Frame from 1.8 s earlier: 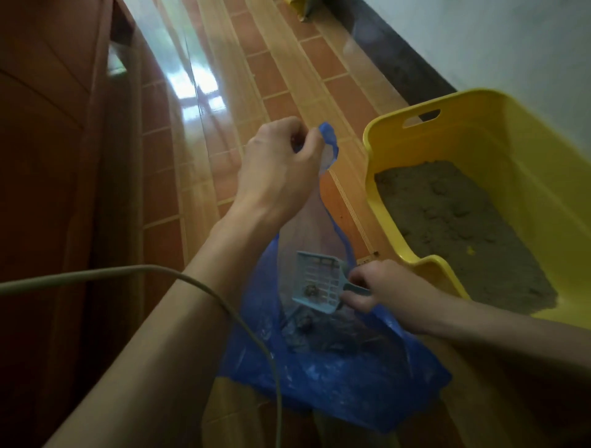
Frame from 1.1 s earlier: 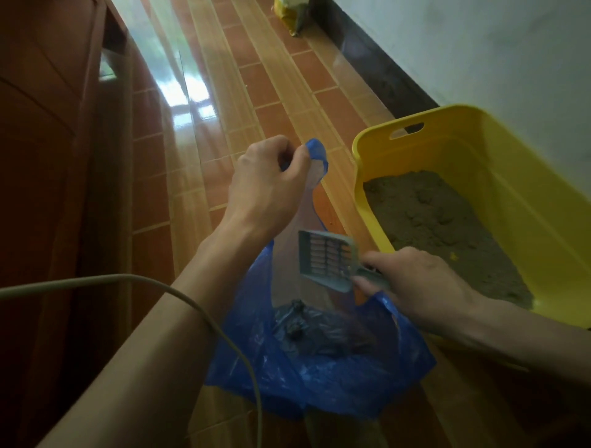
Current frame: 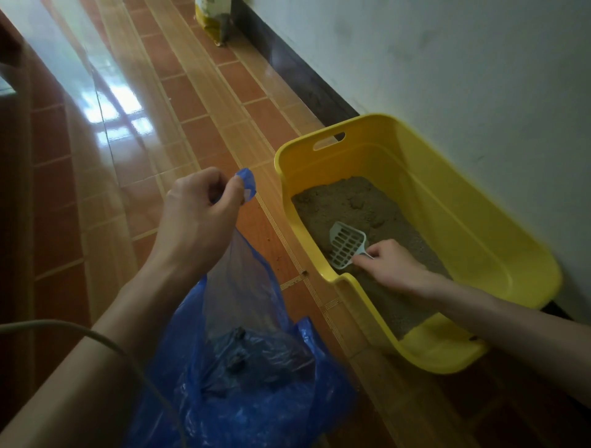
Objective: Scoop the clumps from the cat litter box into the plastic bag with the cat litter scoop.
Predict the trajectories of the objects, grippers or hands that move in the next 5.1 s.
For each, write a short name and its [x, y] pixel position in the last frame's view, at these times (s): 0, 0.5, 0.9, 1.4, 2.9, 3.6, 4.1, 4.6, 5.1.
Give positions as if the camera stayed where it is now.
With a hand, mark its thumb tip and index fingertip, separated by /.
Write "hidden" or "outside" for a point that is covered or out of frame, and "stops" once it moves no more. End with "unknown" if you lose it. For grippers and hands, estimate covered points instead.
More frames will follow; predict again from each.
light blue slotted litter scoop: [348, 246] [342, 219] [351, 212] [328, 210] [270, 273] [389, 198] [374, 199] [359, 203] [361, 199]
blue plastic bag: [242, 362] [248, 355] [247, 355] [244, 360] [246, 363] [248, 357] [248, 351] [251, 349] [250, 346]
left hand: [237, 175]/[235, 204] [243, 177]/[245, 205] [245, 179]/[245, 208] [238, 177]/[237, 205] [218, 174]/[222, 205] [240, 181]/[240, 210] [237, 186]/[239, 215] [247, 185]/[246, 213] [259, 183]/[256, 211]
right hand: [353, 256]/[358, 269] [353, 235]/[347, 248] [359, 229]/[353, 243] [346, 227]/[340, 245] [290, 288]/[293, 290] [398, 211]/[405, 222] [382, 212]/[388, 220] [363, 217]/[364, 228] [368, 217]/[361, 228]

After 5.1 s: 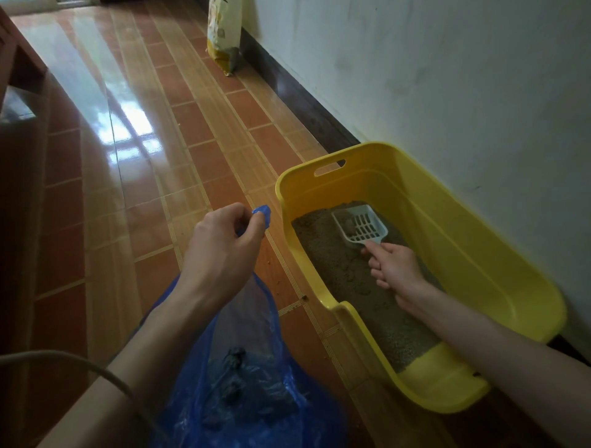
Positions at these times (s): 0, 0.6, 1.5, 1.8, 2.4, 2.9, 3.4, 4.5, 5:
light blue slotted litter scoop: [361, 224] [362, 226] [259, 321] [250, 342] [245, 329] [371, 244] [377, 272] [354, 263] [354, 244]
blue plastic bag: [245, 377] [243, 380] [237, 402] [234, 410] [236, 411] [237, 404] [239, 384] [244, 379] [246, 382]
left hand: [259, 210]/[256, 238] [254, 213]/[252, 239] [217, 207]/[217, 236] [214, 210]/[215, 239] [217, 211]/[220, 239] [225, 208]/[223, 236] [237, 213]/[237, 242] [246, 217]/[248, 243] [253, 215]/[253, 242]
right hand: [368, 243]/[361, 253] [368, 244]/[361, 255] [287, 329]/[294, 345] [270, 347]/[275, 355] [284, 339]/[269, 333] [387, 262]/[401, 270] [392, 278]/[399, 294] [362, 271]/[362, 285] [374, 259]/[371, 275]

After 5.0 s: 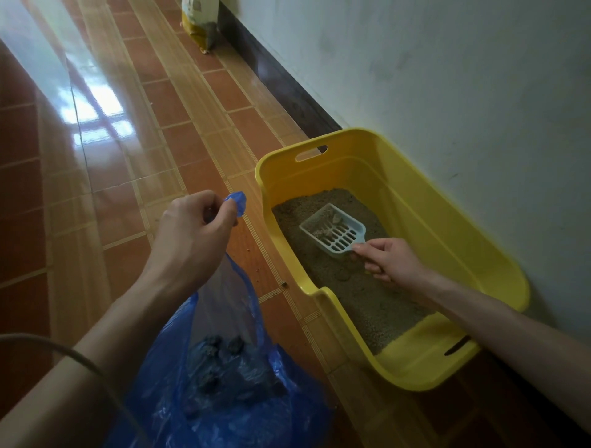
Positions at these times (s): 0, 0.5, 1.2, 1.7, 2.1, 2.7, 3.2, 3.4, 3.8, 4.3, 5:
light blue slotted litter scoop: [334, 230] [339, 219] [283, 254] [237, 336] [241, 335] [246, 301] [374, 266] [377, 280] [359, 281] [373, 293] [350, 280]
blue plastic bag: [223, 369] [223, 371] [218, 394] [213, 407] [213, 401] [220, 399] [216, 394] [216, 392] [217, 383] [217, 374] [220, 369]
left hand: [230, 199]/[231, 227] [231, 198]/[234, 227] [224, 194]/[224, 221] [213, 193]/[215, 222] [212, 191]/[215, 222] [222, 193]/[225, 223] [228, 201]/[230, 229] [232, 201]/[229, 230] [229, 206]/[228, 234] [234, 207]/[236, 233] [235, 207]/[239, 233]
right hand: [354, 245]/[350, 261] [356, 238]/[350, 254] [319, 267]/[319, 285] [255, 335]/[276, 342] [269, 334]/[263, 328] [265, 312]/[281, 314] [387, 272]/[403, 286] [391, 285]/[407, 298] [370, 285]/[383, 298] [389, 294]/[410, 303] [356, 286]/[367, 298]

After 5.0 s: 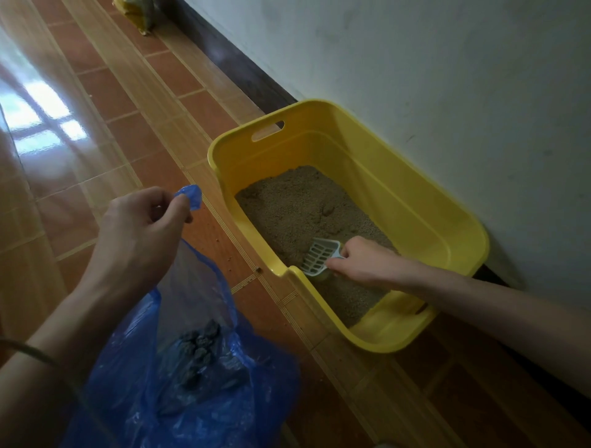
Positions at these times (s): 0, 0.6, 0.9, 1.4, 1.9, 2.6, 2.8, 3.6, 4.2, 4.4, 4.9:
light blue slotted litter scoop: [321, 256] [306, 247] [298, 227] [296, 213] [289, 210] [209, 324] [209, 321] [203, 300] [331, 211] [365, 209] [363, 219]
blue plastic bag: [187, 365] [193, 368] [194, 368] [190, 372] [191, 373] [184, 395] [178, 397] [186, 392] [184, 384] stops
left hand: [183, 194]/[191, 222] [188, 190]/[195, 219] [187, 189]/[196, 217] [186, 191]/[194, 218] [181, 188]/[188, 217] [155, 191]/[159, 222] [147, 191]/[153, 224] [156, 190]/[163, 223] [173, 193]/[180, 224] stops
right hand: [327, 261]/[340, 271] [311, 252]/[317, 270] [311, 235]/[319, 254] [314, 227]/[319, 246] [308, 228]/[308, 242] [230, 321]/[258, 317] [222, 325]/[248, 309] [228, 297]/[231, 287] [349, 218]/[365, 239] [377, 215]/[394, 224] [376, 221]/[388, 226]

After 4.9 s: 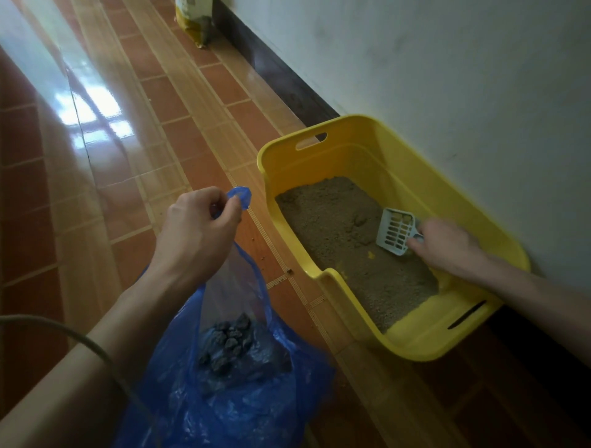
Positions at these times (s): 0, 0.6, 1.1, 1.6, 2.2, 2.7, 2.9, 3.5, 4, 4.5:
light blue slotted litter scoop: [397, 232] [370, 249] [342, 249] [336, 234] [342, 213] [342, 212] [351, 203] [323, 205] [255, 288] [239, 324]
blue plastic bag: [226, 362] [229, 356] [228, 355] [228, 352] [231, 351] [229, 352] [230, 354] [228, 359] [223, 378] [218, 381]
left hand: [234, 194]/[238, 222] [240, 194]/[242, 222] [239, 195]/[241, 223] [238, 196]/[240, 223] [241, 196]/[244, 223] [237, 196]/[239, 225] [238, 196]/[242, 223] [235, 193]/[235, 221] [225, 183]/[225, 212] [223, 182]/[223, 213]
right hand: [410, 234]/[422, 241] [382, 254]/[389, 267] [348, 251]/[356, 268] [347, 239]/[349, 256] [360, 227]/[364, 246] [361, 226]/[362, 245] [368, 220]/[366, 238] [350, 222]/[348, 240] [289, 285]/[302, 301] [251, 319]/[273, 312]

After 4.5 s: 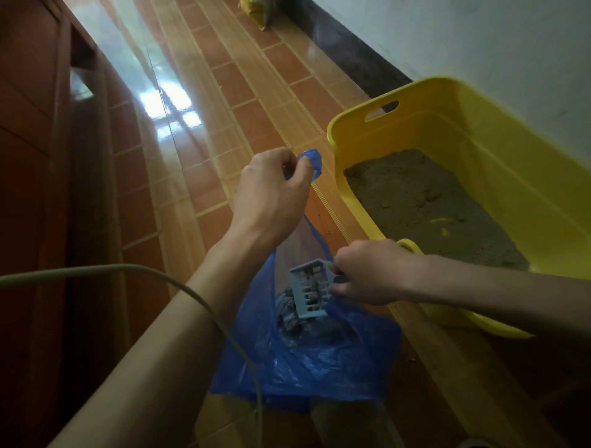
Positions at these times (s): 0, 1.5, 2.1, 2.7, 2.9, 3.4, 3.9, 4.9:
light blue slotted litter scoop: [313, 287] [392, 211] [481, 181] [444, 187] [436, 188] [419, 189] [414, 172] [369, 217]
blue plastic bag: [300, 333] [306, 322] [305, 313] [307, 312] [307, 313] [308, 310] [311, 309] [308, 320]
left hand: [303, 152]/[301, 182] [305, 159]/[304, 187] [307, 162]/[308, 191] [312, 164]/[312, 191] [313, 164]/[314, 191] [315, 163]/[316, 191] [316, 162]/[314, 189] [308, 158]/[306, 186]
right hand: [325, 284]/[345, 279] [417, 217]/[431, 235] [498, 189]/[515, 206] [453, 197]/[465, 212] [443, 197]/[452, 212] [426, 200]/[421, 214] [428, 190]/[421, 207] [405, 221]/[405, 244]

